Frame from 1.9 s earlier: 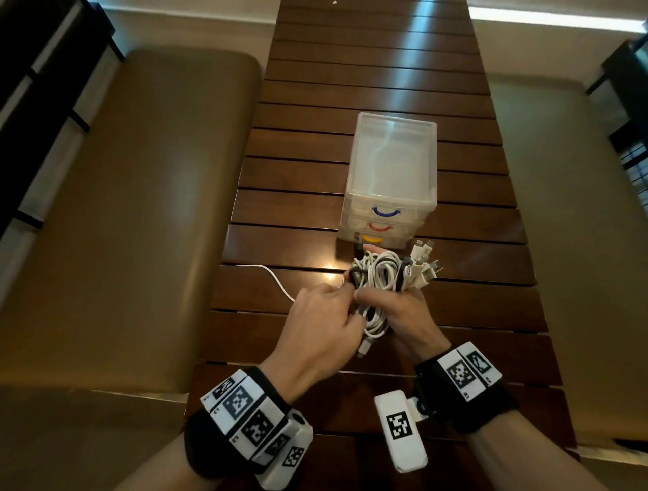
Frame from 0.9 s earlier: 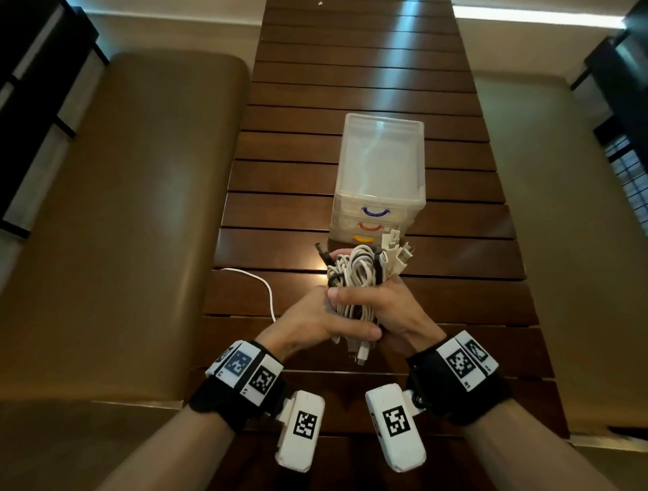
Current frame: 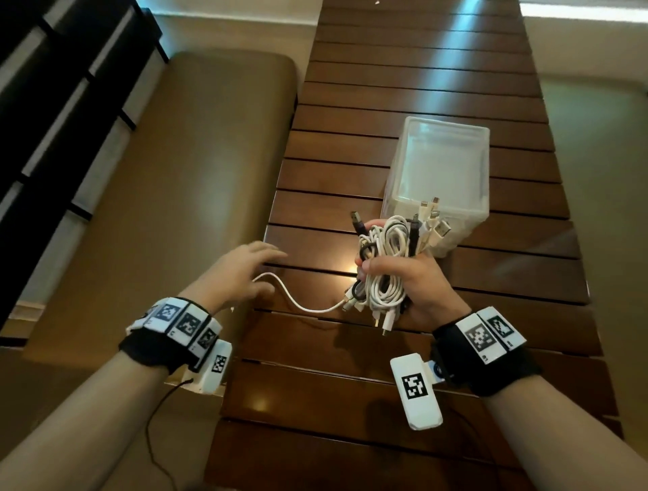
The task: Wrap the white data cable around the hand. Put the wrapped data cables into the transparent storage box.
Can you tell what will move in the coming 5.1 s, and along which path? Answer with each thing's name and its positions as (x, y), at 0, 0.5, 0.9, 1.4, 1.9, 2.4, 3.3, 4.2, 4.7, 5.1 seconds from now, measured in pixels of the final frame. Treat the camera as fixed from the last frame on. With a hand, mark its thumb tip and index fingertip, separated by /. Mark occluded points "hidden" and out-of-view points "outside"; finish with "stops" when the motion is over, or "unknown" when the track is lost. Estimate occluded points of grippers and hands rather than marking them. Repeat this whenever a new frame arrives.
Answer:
bundle of white data cables: (390, 261) (407, 282) (407, 282) (406, 283) (416, 269) (428, 263) (407, 293) (423, 295) (470, 243) (463, 235)
left hand: (272, 286)/(283, 260) (322, 275)/(330, 284) (367, 243)/(383, 251) (374, 234)/(409, 250) (419, 208)/(389, 206) (411, 250)/(410, 229) (383, 264)/(400, 274) (437, 279)/(389, 248) (409, 269)/(408, 250) (418, 269)/(411, 251)
right hand: (364, 267)/(359, 236) (381, 295)/(376, 255) (384, 289)/(383, 250) (381, 289)/(380, 243) (391, 281)/(392, 242) (405, 264)/(403, 249) (382, 300)/(385, 270) (387, 305)/(382, 279) (447, 265)/(450, 191) (450, 261)/(440, 194)

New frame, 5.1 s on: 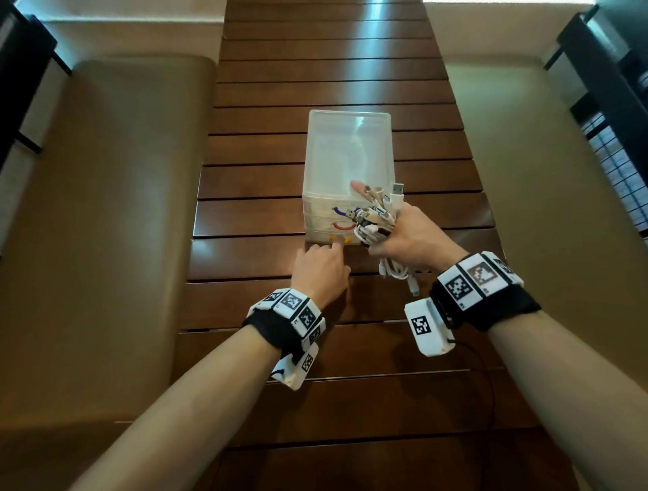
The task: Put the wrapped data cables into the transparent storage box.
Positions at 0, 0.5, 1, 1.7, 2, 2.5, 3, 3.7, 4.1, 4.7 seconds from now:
bundle of white data cables: (376, 223) (387, 240) (378, 256) (342, 292) (330, 292) (332, 288) (340, 288) (349, 285) (351, 277) (359, 276)
transparent plastic storage box with drawers: (348, 177) (348, 201) (347, 221) (343, 215) (337, 216) (340, 212) (341, 213) (370, 209) (378, 206) (379, 208)
left hand: (347, 262)/(339, 244) (365, 318)/(358, 306) (368, 360)/(365, 339) (342, 339)/(339, 326) (347, 345)/(344, 344) (334, 312)/(337, 318) (344, 290)/(341, 310) (348, 286)/(331, 272) (359, 280)/(342, 263) (354, 271)/(345, 292)
right hand: (368, 250)/(349, 186) (379, 272)/(355, 226) (370, 291)/(358, 254) (340, 315)/(354, 284) (354, 297)/(356, 282) (354, 289)/(364, 275) (339, 310)/(359, 270) (347, 306)/(370, 275) (352, 297)/(372, 270) (344, 309)/(370, 275)

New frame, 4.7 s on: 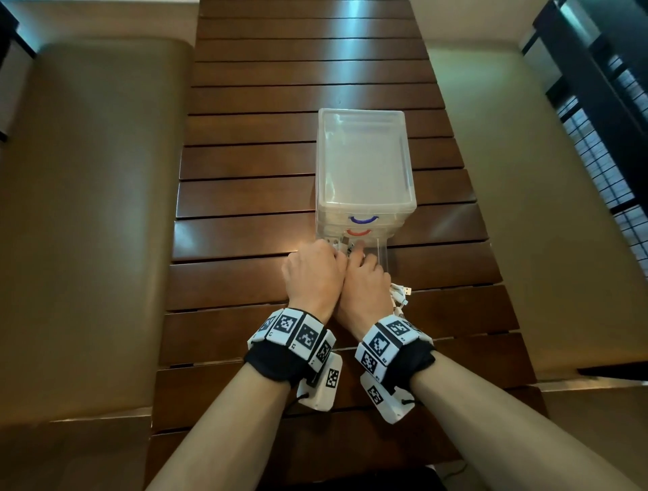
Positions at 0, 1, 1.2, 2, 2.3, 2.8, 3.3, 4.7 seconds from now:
bundle of white data cables: (346, 249) (342, 271) (344, 271) (344, 275) (343, 265) (347, 258) (348, 251) (352, 254)
transparent plastic storage box with drawers: (362, 178) (362, 178) (362, 178) (363, 181) (363, 177) (360, 176) (355, 170) (354, 167)
left hand: (341, 243)/(333, 265) (346, 243)/(338, 243) (340, 245)/(333, 250) (343, 244)/(330, 251) (333, 263)/(326, 261) (331, 277)/(340, 278) (339, 265)/(345, 270) (349, 277)/(342, 239)
right hand: (333, 283)/(357, 249) (330, 288)/(355, 245) (329, 290)/(350, 247) (330, 299)/(356, 252) (336, 285)/(354, 248) (335, 269)/(378, 235) (331, 254)/(380, 227) (353, 287)/(356, 250)

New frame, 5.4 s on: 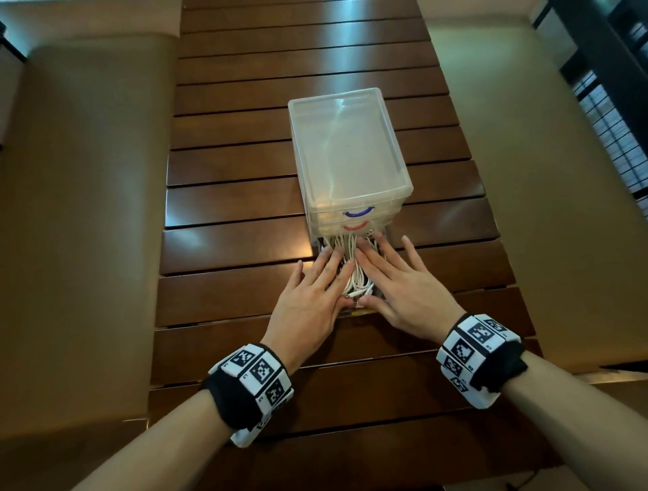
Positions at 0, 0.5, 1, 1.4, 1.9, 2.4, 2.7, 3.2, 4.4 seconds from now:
bundle of white data cables: (354, 269) (348, 255) (352, 263) (362, 266) (358, 265) (348, 258) (345, 256) (343, 252) (340, 247)
transparent plastic storage box with drawers: (348, 166) (351, 162) (355, 162) (356, 161) (348, 163) (343, 158) (346, 156) (347, 154) (336, 157)
left hand: (347, 296)/(346, 261) (354, 280)/(341, 245) (343, 281)/(345, 251) (346, 284)/(345, 249) (343, 276)/(342, 239) (340, 275)/(339, 238) (337, 276)/(342, 242) (319, 244)/(341, 232) (322, 246)/(303, 206)
right hand: (359, 296)/(360, 250) (347, 286)/(349, 241) (345, 288)/(353, 236) (379, 308)/(407, 208) (367, 320)/(385, 211) (364, 311)/(378, 212) (361, 312)/(378, 214) (360, 307)/(379, 215) (352, 284)/(372, 206)

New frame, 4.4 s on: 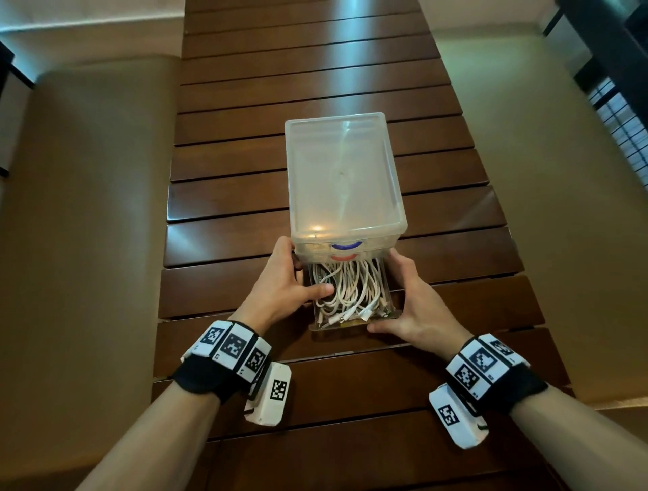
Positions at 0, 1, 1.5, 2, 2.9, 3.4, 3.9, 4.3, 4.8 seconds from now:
bundle of white data cables: (350, 290) (345, 285) (344, 283) (346, 278) (350, 279) (349, 274) (349, 274) (349, 274) hidden
left hand: (330, 287)/(309, 243) (332, 280)/(309, 245) (341, 299)/(311, 244) (344, 290)/(311, 247) (341, 274)/(311, 245) (343, 313)/(317, 246) (338, 285)/(314, 250) (338, 274)/(312, 245) (338, 274)/(312, 247)
right hand: (364, 331)/(384, 244) (342, 306)/(374, 238) (348, 283)/(379, 236) (348, 283)/(374, 238) (345, 286)/(375, 235) (349, 305)/(372, 234) (352, 282)/(381, 238) (355, 268)/(382, 234) (355, 262)/(380, 231)

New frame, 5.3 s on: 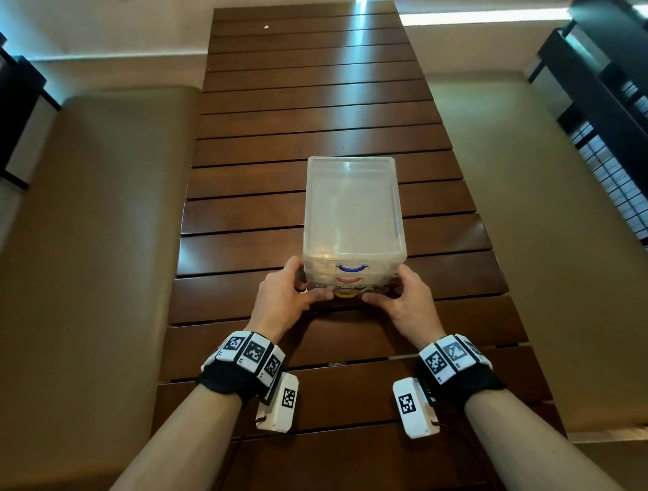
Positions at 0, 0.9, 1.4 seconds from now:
transparent plastic storage box with drawers: (352, 225) (338, 233) (332, 262)
left hand: (331, 293)/(313, 266) (319, 295)/(292, 255) (300, 305)/(287, 280)
right hand: (363, 292)/(374, 267) (363, 287)/(375, 247) (376, 285)/(363, 273)

